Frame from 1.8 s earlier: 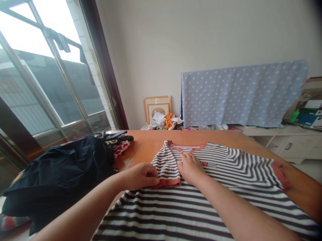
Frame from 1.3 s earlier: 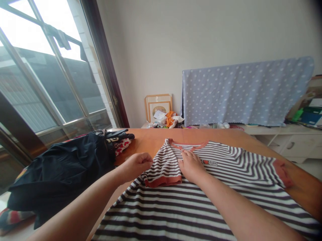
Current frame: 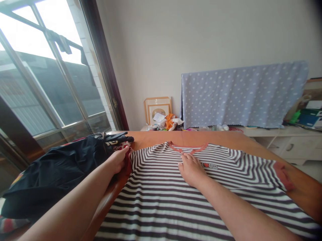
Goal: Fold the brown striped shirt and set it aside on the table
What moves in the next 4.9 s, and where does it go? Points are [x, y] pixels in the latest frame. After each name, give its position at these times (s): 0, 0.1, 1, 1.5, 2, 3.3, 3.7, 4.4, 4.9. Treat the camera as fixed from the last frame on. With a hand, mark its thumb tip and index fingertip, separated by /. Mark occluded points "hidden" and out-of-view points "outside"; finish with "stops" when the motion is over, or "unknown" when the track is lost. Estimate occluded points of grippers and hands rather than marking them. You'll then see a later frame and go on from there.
brown and white striped shirt: [185, 193] [185, 193] [185, 193] [186, 193] [187, 191] [187, 191] [191, 193] [193, 199] [191, 191]
left hand: [134, 146]/[134, 150] [135, 150]/[135, 152] [147, 155]/[145, 152] [162, 152]/[161, 147] [169, 155]/[168, 152] [179, 167]/[175, 162] [179, 167]/[175, 161] [181, 170]/[177, 165] outside
right hand: [180, 163]/[181, 156] [180, 163]/[181, 156] [180, 163]/[181, 157] [180, 163]/[181, 156] [180, 162]/[181, 156] [210, 146]/[207, 150] [289, 159]/[285, 161] outside outside

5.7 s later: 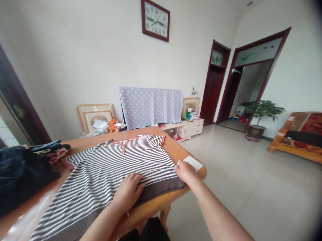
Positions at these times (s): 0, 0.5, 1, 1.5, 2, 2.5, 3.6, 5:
brown and white striped shirt: [120, 167] [118, 170] [117, 172] [117, 175] [118, 176] [120, 176] stops
left hand: [144, 184]/[145, 180] [142, 193]/[144, 189] [137, 208]/[140, 204] [133, 220]/[134, 220] [93, 224]/[98, 218] outside outside outside/[46, 233]
right hand: [176, 167]/[179, 168] [171, 174]/[172, 176] [165, 183]/[167, 184] [159, 190]/[163, 192] [149, 197]/[154, 199] [138, 203]/[142, 205] [118, 216]/[119, 217] [120, 218]/[118, 217]

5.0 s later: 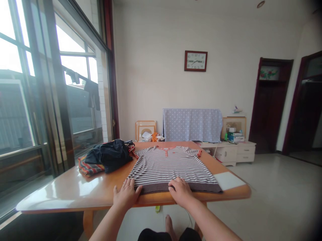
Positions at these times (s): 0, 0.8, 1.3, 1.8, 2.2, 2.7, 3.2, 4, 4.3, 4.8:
left hand: [141, 187]/[135, 181] [141, 172]/[142, 170] [143, 176]/[137, 171] [143, 164]/[144, 162] [144, 166]/[138, 163] [146, 168]/[142, 164] [152, 168]/[149, 163] [153, 168]/[148, 163] [153, 166]/[147, 162] [145, 176]/[142, 172]
right hand: [171, 188]/[170, 188] [189, 165]/[189, 168] [196, 175]/[200, 171] [197, 176]/[201, 172] [197, 177]/[201, 172] [196, 174]/[200, 170] [196, 173]/[200, 169] [196, 175]/[200, 171] stops

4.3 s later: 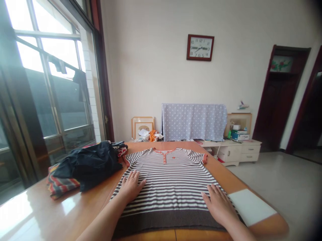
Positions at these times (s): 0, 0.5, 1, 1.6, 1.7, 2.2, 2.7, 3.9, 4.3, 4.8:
left hand: [146, 180]/[139, 173] [133, 201]/[131, 192] [129, 207]/[127, 198] [129, 209]/[128, 200] [129, 209]/[128, 200] [129, 208]/[128, 199] [130, 206]/[127, 198] stops

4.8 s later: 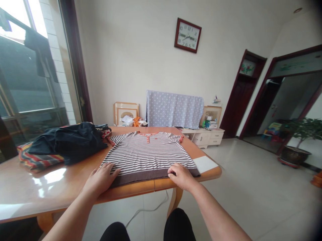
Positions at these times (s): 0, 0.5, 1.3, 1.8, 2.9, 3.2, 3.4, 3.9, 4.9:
right hand: [171, 175]/[170, 175] [172, 174]/[171, 176] [173, 175]/[172, 179] [167, 176]/[162, 179] [149, 180]/[142, 180] [141, 182]/[135, 180] [139, 184]/[133, 185] [137, 184]/[131, 183] [182, 171]/[181, 174]

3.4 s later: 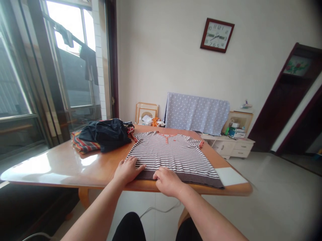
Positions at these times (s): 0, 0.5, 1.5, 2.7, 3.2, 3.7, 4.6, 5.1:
right hand: [159, 180]/[154, 179] [158, 180]/[152, 178] [203, 176]/[202, 179] [184, 156]/[187, 162] [174, 136]/[176, 143] [173, 143]/[172, 147] [175, 143]/[175, 145] [175, 143]/[175, 145]

